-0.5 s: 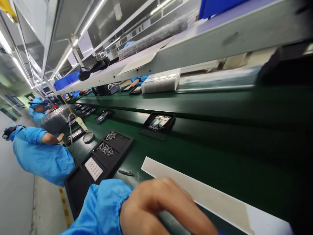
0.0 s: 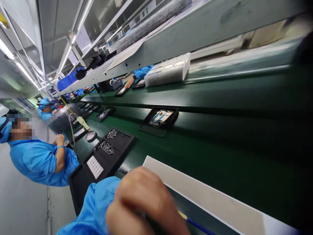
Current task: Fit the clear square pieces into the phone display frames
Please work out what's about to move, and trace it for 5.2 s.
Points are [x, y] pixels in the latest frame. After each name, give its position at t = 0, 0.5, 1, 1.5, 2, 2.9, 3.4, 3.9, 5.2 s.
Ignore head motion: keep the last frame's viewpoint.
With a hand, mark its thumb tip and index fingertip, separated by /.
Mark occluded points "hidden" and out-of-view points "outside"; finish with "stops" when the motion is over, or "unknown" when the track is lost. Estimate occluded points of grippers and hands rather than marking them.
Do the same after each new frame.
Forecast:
blue pen tool with yellow tip: [197, 225] [197, 225] [197, 225] hidden hidden [122, 165] [122, 170] [121, 176] [169, 190]
black tweezers with white label: hidden hidden outside hidden outside outside [154, 179] [209, 233] outside

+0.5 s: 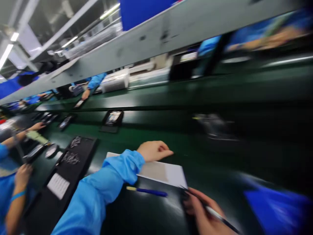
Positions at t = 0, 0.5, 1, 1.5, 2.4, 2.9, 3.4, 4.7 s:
black foam tray: [215, 129] [229, 130] outside outside outside outside stops
phone display frame: [213, 125] [225, 123] [190, 223] outside outside outside stops
blue pen tool with yellow tip: [148, 191] [148, 191] hidden hidden [90, 172] [92, 177] [90, 183] [127, 178]
black tweezers with white label: hidden [209, 204] [247, 230] [208, 216] [168, 204] [116, 173] [146, 197] [181, 226]
left hand: [173, 154]/[168, 153] [201, 137]/[192, 134] [137, 215]/[140, 197] [126, 234]/[127, 222] [102, 179]/[102, 178] [101, 181]/[100, 180] [102, 185]/[97, 182] [143, 198]/[134, 183]

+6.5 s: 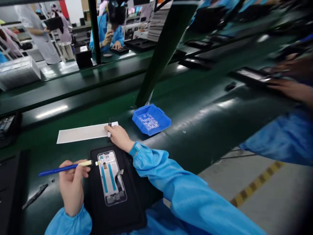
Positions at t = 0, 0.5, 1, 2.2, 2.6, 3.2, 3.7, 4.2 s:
blue pen tool with yellow tip: [66, 168] [65, 168] [65, 168] [82, 166] [87, 166] [91, 165] [96, 165] [91, 158]
black tweezers with white label: [110, 129] [112, 132] [120, 144] [114, 157] [113, 157] stops
long white adhesive sheet: [88, 133] [90, 143] [95, 140] stops
left hand: [82, 163]/[71, 164] [78, 162]/[70, 164] [77, 163]/[72, 163] [92, 165]/[86, 162] [96, 164]/[94, 160] [99, 162]/[100, 159] [101, 162]/[102, 159] [97, 160]/[96, 158]
right hand: [113, 134]/[106, 129] [113, 135]/[104, 131] [118, 147]/[111, 144] [110, 160]/[104, 157] [110, 159]/[103, 156] [112, 159]/[103, 156] [112, 160]/[103, 156] [111, 161]/[102, 158]

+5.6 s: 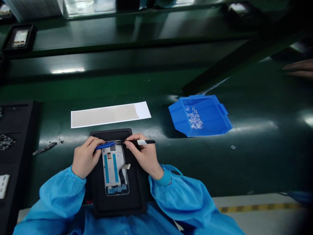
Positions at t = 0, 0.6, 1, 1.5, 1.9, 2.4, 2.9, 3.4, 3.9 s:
blue pen tool with yellow tip: [104, 146] [104, 147] [104, 146] [105, 147] [103, 147] [93, 192] [94, 192] [95, 193] [122, 211]
black tweezers with white label: [139, 142] [133, 143] [133, 144] [132, 145] [143, 139] [148, 140] [124, 147] [129, 150] [132, 140]
left hand: [96, 146]/[104, 143] [97, 145]/[104, 143] [96, 146]/[104, 143] [97, 146]/[104, 143] [96, 144]/[103, 140] [94, 189]/[91, 173] [95, 188]/[93, 173] [95, 189]/[93, 172] [110, 201]/[115, 194]
right hand: [126, 140]/[127, 141] [123, 140]/[126, 144] [123, 142]/[125, 145] [122, 143]/[124, 146] [132, 135]/[133, 138] [141, 134]/[132, 128] [125, 148]/[113, 143] [128, 148]/[117, 142] [125, 141]/[119, 139]

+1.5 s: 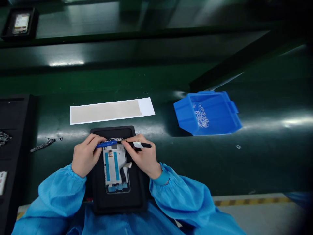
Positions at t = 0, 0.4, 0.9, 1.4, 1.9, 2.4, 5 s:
phone display frame: [116, 166] [116, 166] [118, 167] [118, 168] [118, 168] [118, 168] [129, 188]
blue pen tool with yellow tip: [106, 144] [104, 145] [93, 190] [94, 190] [95, 191] [123, 210] hidden
black tweezers with white label: [135, 144] [147, 138] [152, 138] [125, 145] [131, 149] [134, 138] [167, 150]
left hand: [97, 143]/[104, 140] [97, 142]/[103, 138] [94, 187]/[91, 170] [95, 186]/[93, 171] [96, 187]/[93, 170] [111, 200]/[116, 192] unknown
right hand: [124, 141]/[125, 144] [135, 133]/[136, 136] [145, 132]/[135, 125] [127, 146]/[114, 141] [130, 146]/[119, 140] [126, 139]/[121, 137] [140, 149]/[152, 147]

